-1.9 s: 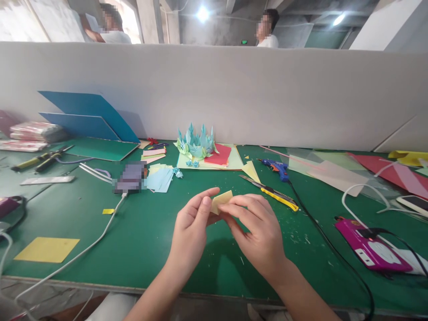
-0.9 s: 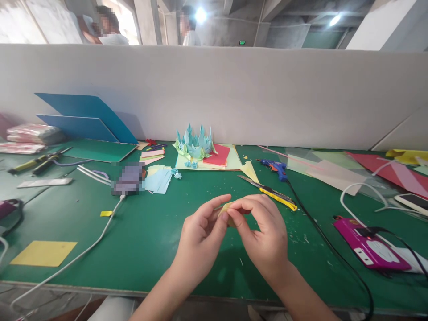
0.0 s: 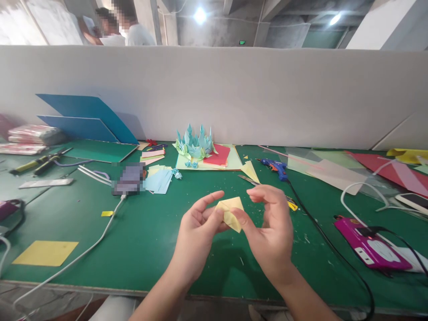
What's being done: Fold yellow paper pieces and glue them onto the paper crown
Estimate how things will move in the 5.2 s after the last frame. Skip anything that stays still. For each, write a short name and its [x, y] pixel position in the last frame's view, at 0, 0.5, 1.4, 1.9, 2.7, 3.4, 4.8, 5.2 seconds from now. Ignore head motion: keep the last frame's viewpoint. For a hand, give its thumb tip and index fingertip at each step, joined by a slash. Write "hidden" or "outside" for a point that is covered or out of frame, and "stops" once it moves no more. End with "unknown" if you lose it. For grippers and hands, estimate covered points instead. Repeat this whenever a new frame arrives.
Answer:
small folded yellow paper: [231, 212] [218, 201] [225, 202] [224, 204] [222, 204] [224, 206] [227, 203] [224, 206]
left hand: [228, 203]/[223, 193] [219, 200]/[210, 203] [228, 203]/[227, 197] [232, 207]/[226, 197] [221, 207]/[213, 199] [220, 209]/[219, 212] [227, 210]/[227, 212] [220, 210]/[221, 208]
right hand: [238, 206]/[245, 197] [228, 214]/[218, 212] [235, 205]/[233, 213] [234, 207]/[233, 215] [231, 212]/[234, 220] [224, 218]/[233, 215] [223, 218]/[231, 207] [232, 212]/[226, 212]

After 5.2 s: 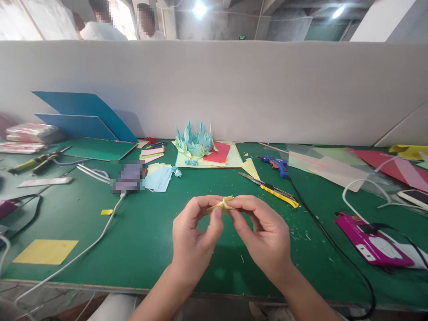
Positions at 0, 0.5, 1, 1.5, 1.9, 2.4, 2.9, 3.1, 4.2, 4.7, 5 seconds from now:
small folded yellow paper: [224, 203] [222, 203] [219, 207] [219, 210] [220, 217] [221, 209] [223, 202] [219, 197] [220, 199] [225, 198] [227, 198]
left hand: [219, 207]/[221, 206] [223, 208]/[222, 202] [226, 209]/[226, 209] [225, 204]/[222, 207] [221, 199]/[215, 207] [227, 206]/[221, 209] [233, 206]/[210, 198] [222, 202]/[203, 196] [219, 202]/[218, 197] [220, 209]/[227, 200] [221, 212]/[229, 202]
right hand: [232, 210]/[225, 210] [229, 206]/[226, 204] [228, 209]/[230, 216] [228, 211]/[228, 217] [224, 212]/[225, 221] [227, 210]/[233, 207] [235, 207]/[234, 212] [234, 209]/[226, 205] [230, 217]/[224, 213] [229, 211]/[231, 214] [229, 210]/[233, 215]

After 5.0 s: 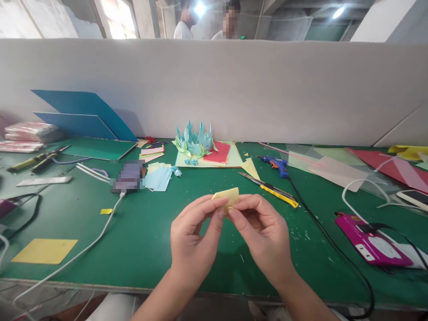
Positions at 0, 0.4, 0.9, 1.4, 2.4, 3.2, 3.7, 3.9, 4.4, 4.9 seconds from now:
small folded yellow paper: [227, 198] [227, 198] [227, 201] [227, 201] [222, 206] [221, 204] [222, 207] stops
left hand: [221, 211]/[229, 202] [223, 214]/[227, 201] [222, 213]/[230, 201] [226, 213]/[229, 201] [233, 213]/[220, 213] [232, 204]/[221, 211] [233, 205]/[224, 213] [233, 206]/[222, 216] [229, 205]/[225, 213] [225, 200]/[225, 212]
right hand: [230, 210]/[233, 215] [230, 210]/[234, 215] [232, 206]/[238, 210] [233, 206]/[241, 213] [232, 207]/[229, 196] [232, 213]/[228, 201] [235, 209]/[235, 210] [233, 209]/[233, 212] [234, 212]/[227, 215] [235, 212]/[225, 215]

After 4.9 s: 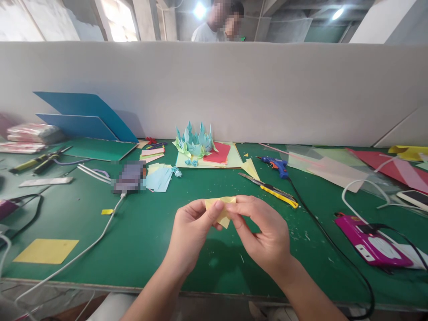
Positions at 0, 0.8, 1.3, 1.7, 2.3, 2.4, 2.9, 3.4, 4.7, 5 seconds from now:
left hand: [225, 200]/[225, 212] [224, 200]/[223, 213] [224, 203]/[224, 213] [229, 202]/[227, 211] [229, 204]/[226, 212] [226, 203]/[222, 214] [233, 206]/[230, 208] [232, 209]/[232, 212] [236, 208]/[230, 208] [231, 203]/[229, 206]
right hand: [235, 212]/[225, 215] [232, 214]/[221, 216] [231, 206]/[239, 207] [231, 207]/[245, 206] [229, 206]/[241, 207] [228, 210]/[238, 208] [234, 205]/[236, 202] [233, 203]/[230, 205] [241, 211]/[222, 206] [237, 210]/[223, 205]

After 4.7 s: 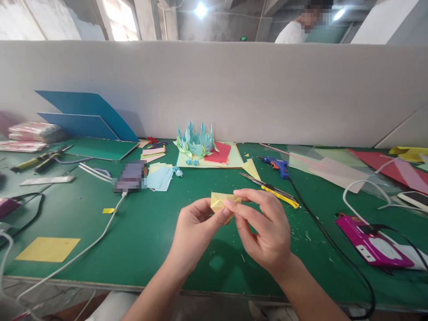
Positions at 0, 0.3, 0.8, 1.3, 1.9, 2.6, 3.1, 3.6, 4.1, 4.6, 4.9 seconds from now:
left hand: [238, 208]/[232, 207] [232, 203]/[230, 206] [233, 206]/[228, 206] [230, 202]/[228, 211] [228, 202]/[227, 202] [231, 202]/[225, 203] [232, 208]/[230, 208] [229, 213]/[230, 210] [233, 214]/[230, 208] [229, 211]/[223, 207] [230, 208]/[224, 208]
right hand: [242, 210]/[224, 205] [239, 209]/[225, 204] [233, 203]/[234, 206] [232, 204]/[234, 210] [239, 207]/[227, 210] [232, 206]/[231, 211] [231, 205]/[234, 213] [234, 206]/[237, 216] [233, 205]/[244, 206] [233, 204]/[234, 206] [232, 204]/[239, 203]

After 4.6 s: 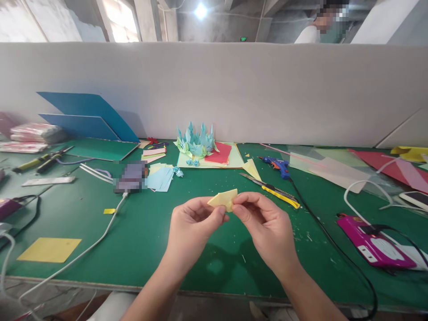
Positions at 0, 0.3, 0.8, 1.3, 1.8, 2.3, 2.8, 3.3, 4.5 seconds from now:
small folded yellow paper: [223, 200] [225, 200] [228, 202] [229, 212] [228, 208] [230, 210] [229, 211] [225, 207] [226, 219]
left hand: [230, 211]/[224, 207] [231, 208]/[225, 208] [231, 205]/[225, 207] [236, 208]/[234, 211] [228, 207]/[221, 207] [231, 209]/[227, 206] [224, 207]/[230, 205] [229, 208]/[219, 203] [235, 211]/[219, 206]
right hand: [234, 205]/[235, 206] [233, 204]/[240, 203] [231, 211]/[233, 194] [236, 206]/[235, 209] [237, 209]/[230, 209] [240, 209]/[234, 214] [240, 210]/[229, 213] [236, 206]/[242, 212] [239, 213]/[224, 215]

